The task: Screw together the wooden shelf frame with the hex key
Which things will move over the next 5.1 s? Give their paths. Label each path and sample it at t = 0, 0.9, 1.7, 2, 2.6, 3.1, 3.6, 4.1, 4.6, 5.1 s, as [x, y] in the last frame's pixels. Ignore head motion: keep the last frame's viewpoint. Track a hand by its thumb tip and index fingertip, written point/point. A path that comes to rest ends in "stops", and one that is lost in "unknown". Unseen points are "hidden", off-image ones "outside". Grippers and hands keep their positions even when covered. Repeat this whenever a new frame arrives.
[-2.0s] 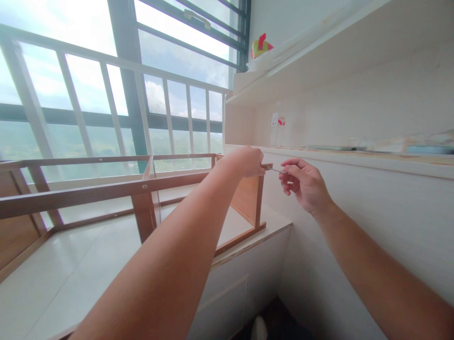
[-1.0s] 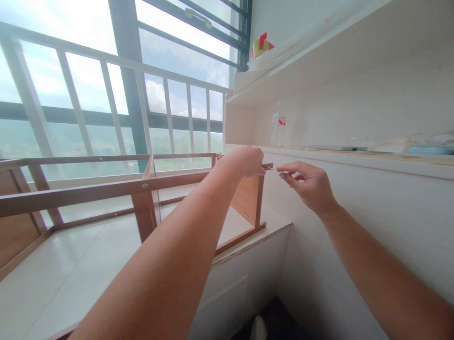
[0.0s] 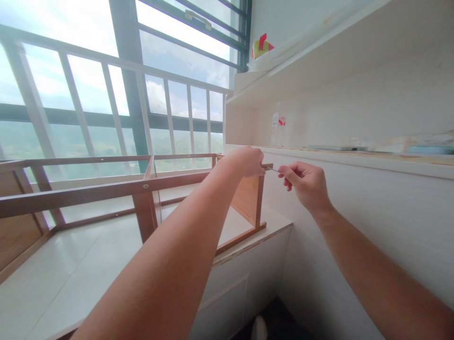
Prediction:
right hand: [279, 167]/[280, 176] [277, 179]/[278, 170] [276, 176]/[274, 174] [276, 166]/[278, 173] [276, 172]/[274, 167] [274, 168]/[274, 167] [276, 169]/[277, 164] [273, 177]/[266, 174] [270, 174]/[269, 173] [272, 170]/[276, 166]

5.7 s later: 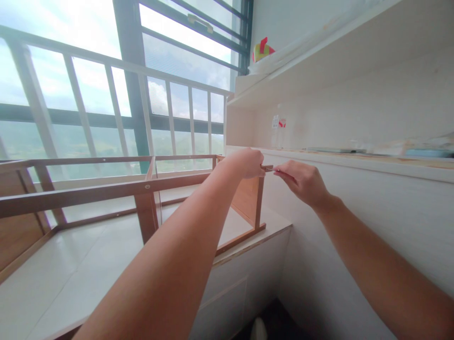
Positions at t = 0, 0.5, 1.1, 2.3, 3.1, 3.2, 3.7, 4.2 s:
right hand: [277, 175]/[273, 174] [278, 178]/[271, 173] [278, 177]/[272, 174] [278, 171]/[278, 170] [277, 168]/[284, 185] stops

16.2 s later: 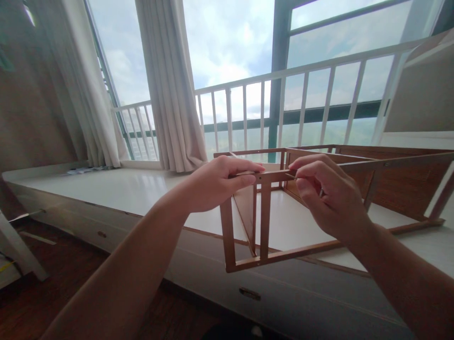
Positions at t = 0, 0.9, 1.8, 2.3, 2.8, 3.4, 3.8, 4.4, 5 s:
wooden shelf frame: [318, 194] [332, 193] [329, 193] [329, 194] [329, 194] [330, 193] [330, 193] [323, 181] [323, 181]
small metal screw: [286, 171] hidden hidden [273, 175] hidden hidden hidden [277, 179] [277, 179]
left hand: [259, 179]/[269, 172] [279, 177]/[293, 164] [281, 178]/[292, 171] [278, 177]/[291, 170] [277, 176]/[291, 167] [271, 184]/[284, 165] [273, 186]/[281, 169] [346, 265]/[344, 276] [302, 227]/[304, 233]
right hand: [297, 183]/[297, 185] [284, 177]/[280, 179] [279, 177]/[271, 172] [268, 184]/[279, 181] [279, 179]/[279, 181] [271, 173]/[271, 178] [266, 180]/[279, 185] unknown

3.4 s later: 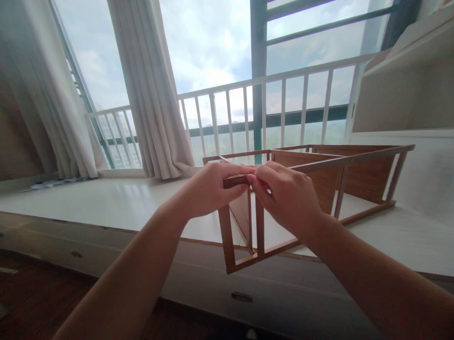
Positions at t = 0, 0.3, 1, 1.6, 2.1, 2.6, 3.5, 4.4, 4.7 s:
wooden shelf frame: [306, 192] [306, 192] [300, 182] stops
metal hex key: hidden hidden hidden [280, 228] [273, 198] [264, 189] [264, 189] [263, 184] [258, 180]
left hand: [251, 188]/[263, 169] [254, 190]/[260, 173] [318, 260]/[319, 269] [281, 228]/[285, 232] [268, 191]/[278, 195] [260, 182]/[269, 186] [259, 185]/[268, 187] [257, 181]/[262, 193] [263, 181]/[267, 189]
right hand: [251, 177]/[252, 182] [246, 184]/[261, 188] unknown

